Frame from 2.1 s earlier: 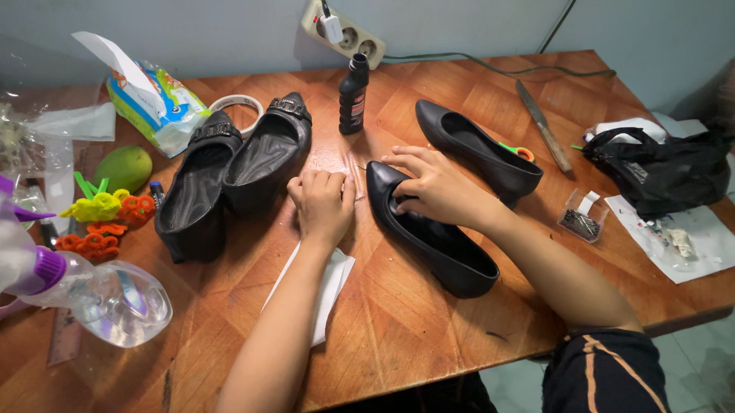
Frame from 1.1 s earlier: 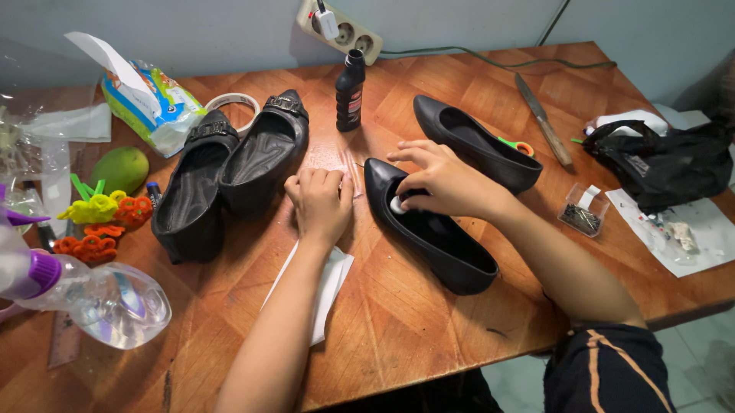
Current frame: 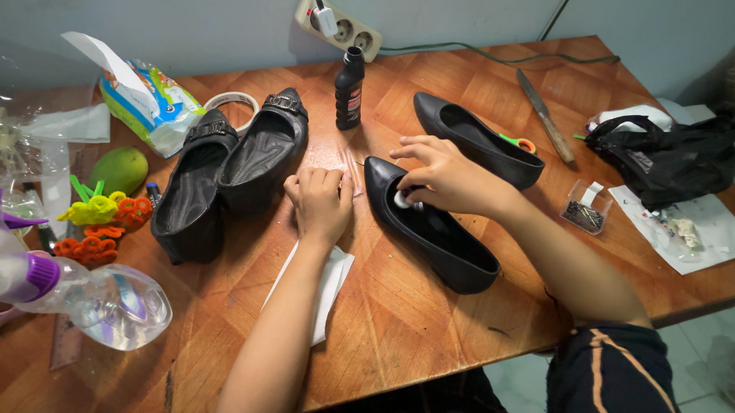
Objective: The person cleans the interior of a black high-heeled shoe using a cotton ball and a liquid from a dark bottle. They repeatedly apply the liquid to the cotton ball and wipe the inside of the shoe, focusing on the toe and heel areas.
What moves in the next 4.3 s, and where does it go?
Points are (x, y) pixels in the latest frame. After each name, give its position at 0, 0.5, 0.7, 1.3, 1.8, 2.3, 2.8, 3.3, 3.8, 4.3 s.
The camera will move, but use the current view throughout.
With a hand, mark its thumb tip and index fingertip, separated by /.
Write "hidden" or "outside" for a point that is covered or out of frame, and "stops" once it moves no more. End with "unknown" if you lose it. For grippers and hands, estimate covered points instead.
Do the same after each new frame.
small white sponge applicator cap: (404, 200) (425, 228) (410, 211) (410, 224) (414, 223) (407, 196) (405, 208) (417, 194) (424, 219) (419, 204)
right hand: (411, 206)/(405, 194) (432, 228)/(427, 223) (412, 212)/(414, 201) (412, 223)/(410, 214) (418, 221)/(418, 214) (411, 197)/(413, 187) (409, 216)/(413, 203) (422, 201)/(422, 187) (431, 227)/(431, 214) (424, 212)/(425, 198)

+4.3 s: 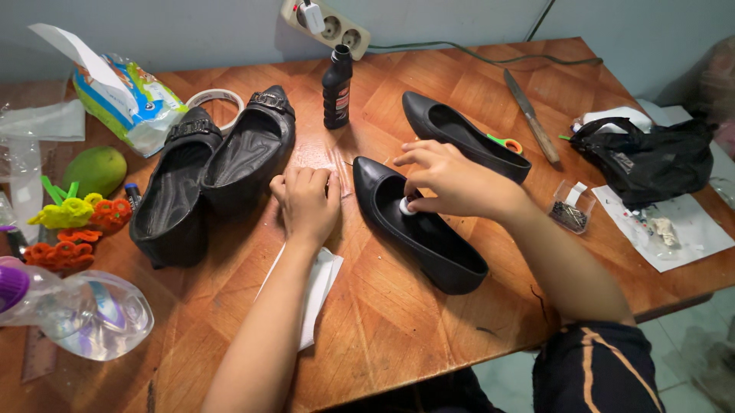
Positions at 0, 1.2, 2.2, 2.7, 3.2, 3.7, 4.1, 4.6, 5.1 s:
small white sponge applicator cap: (408, 205) (404, 177) (371, 160) (386, 167) (410, 140) (417, 154) (418, 152) (399, 146) (360, 34)
right hand: (414, 213)/(414, 199) (412, 181)/(413, 168) (372, 164)/(372, 154) (397, 161)/(394, 158) (423, 152)/(420, 139) (426, 161)/(422, 142) (426, 160)/(419, 143) (408, 154)/(402, 134) (366, 30)/(353, 15)

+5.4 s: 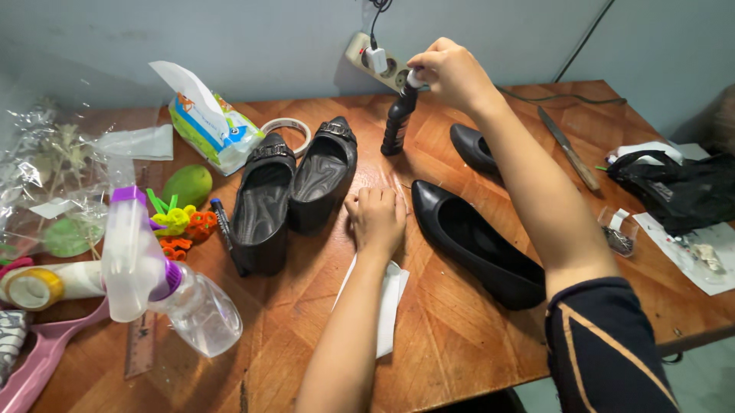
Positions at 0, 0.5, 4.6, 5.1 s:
small white sponge applicator cap: (416, 78) (414, 79) (482, 117) (489, 109)
black bottle with red label: (399, 118) (399, 118) (460, 147) (463, 143)
left hand: (401, 196)/(393, 196) (402, 196)/(395, 197) (469, 170)/(450, 161) (468, 166)/(452, 155)
right hand: (420, 75)/(411, 63) (420, 74)/(408, 65) (497, 113)/(488, 105) (506, 104)/(499, 90)

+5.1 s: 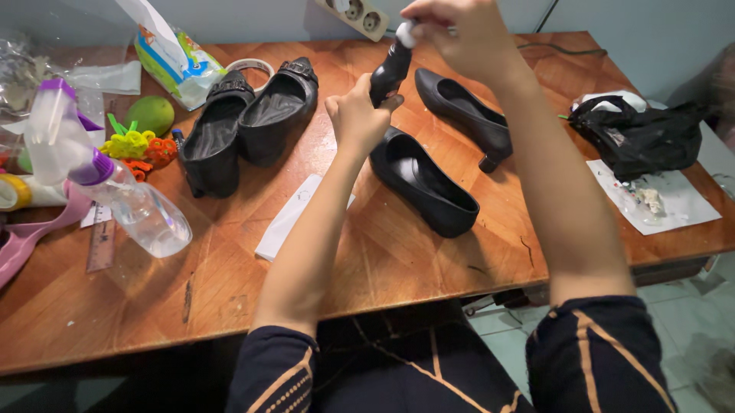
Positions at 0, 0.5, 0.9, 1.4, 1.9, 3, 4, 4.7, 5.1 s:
small white sponge applicator cap: (407, 33) (480, 18) (501, 24) (481, 44) (473, 41) (409, 90) (395, 106) (398, 102) (395, 114)
black bottle with red label: (390, 72) (375, 75) (364, 63) (356, 62) stops
left hand: (400, 98)/(386, 88) (392, 95)/(376, 89) (381, 80)/(364, 73) (373, 75)/(357, 66) (374, 79)/(350, 54) (416, 216)/(401, 220) (409, 202)/(394, 204) (397, 177)/(374, 176) (341, 143)/(336, 160)
right hand: (422, 28)/(414, 13) (498, 25)/(477, 24) (511, 35)/(496, 29) (487, 49)/(483, 30) (482, 47)/(474, 33) (421, 95)/(417, 75) (403, 104)/(394, 92) (405, 101)/(399, 86) (402, 114)/(397, 99)

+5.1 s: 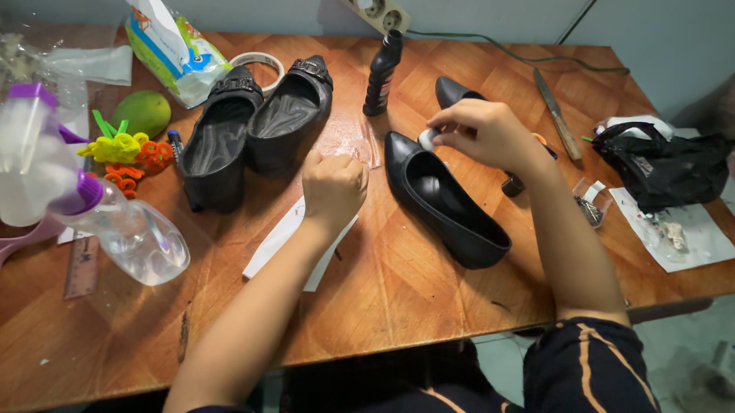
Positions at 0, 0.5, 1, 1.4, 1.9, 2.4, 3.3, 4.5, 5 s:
small white sponge applicator cap: (428, 139) (420, 195) (423, 201) (426, 206) (422, 214) (431, 192) (404, 160) (408, 140) (401, 151)
left hand: (362, 163)/(356, 182) (365, 174)/(360, 161) (366, 175)/(357, 173) (366, 176)/(357, 176) (365, 175)/(358, 177) (366, 178)/(358, 178) stops
right hand: (436, 140)/(432, 123) (426, 205)/(419, 190) (409, 212)/(400, 198) (431, 218)/(426, 199) (426, 225)/(422, 212) (435, 198)/(430, 182) (401, 171)/(404, 155) (403, 142)/(408, 127) (399, 156)/(399, 142)

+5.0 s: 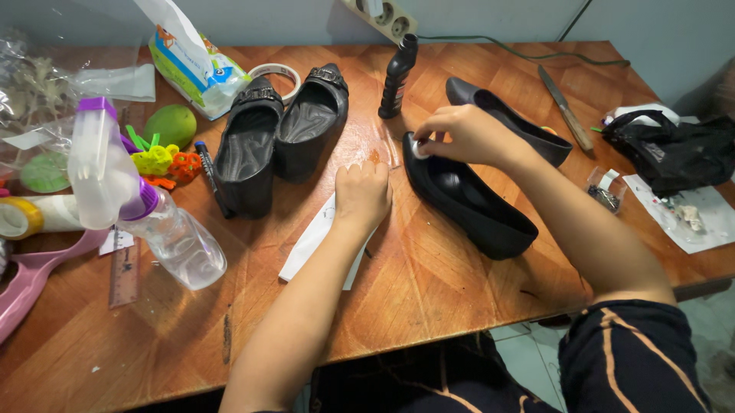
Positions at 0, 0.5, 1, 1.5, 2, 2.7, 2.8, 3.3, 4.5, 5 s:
small white sponge applicator cap: (420, 149) (416, 150) (439, 115) (419, 151) (441, 125) (431, 144) (434, 142) (440, 129) (432, 142) (422, 129)
right hand: (420, 154)/(418, 140) (414, 156)/(411, 143) (438, 119)/(440, 107) (420, 152)/(416, 141) (439, 127)/(442, 116) (428, 145)/(429, 132) (433, 142)/(434, 130) (441, 130)/(441, 118) (431, 133)/(426, 130) (422, 127)/(421, 119)

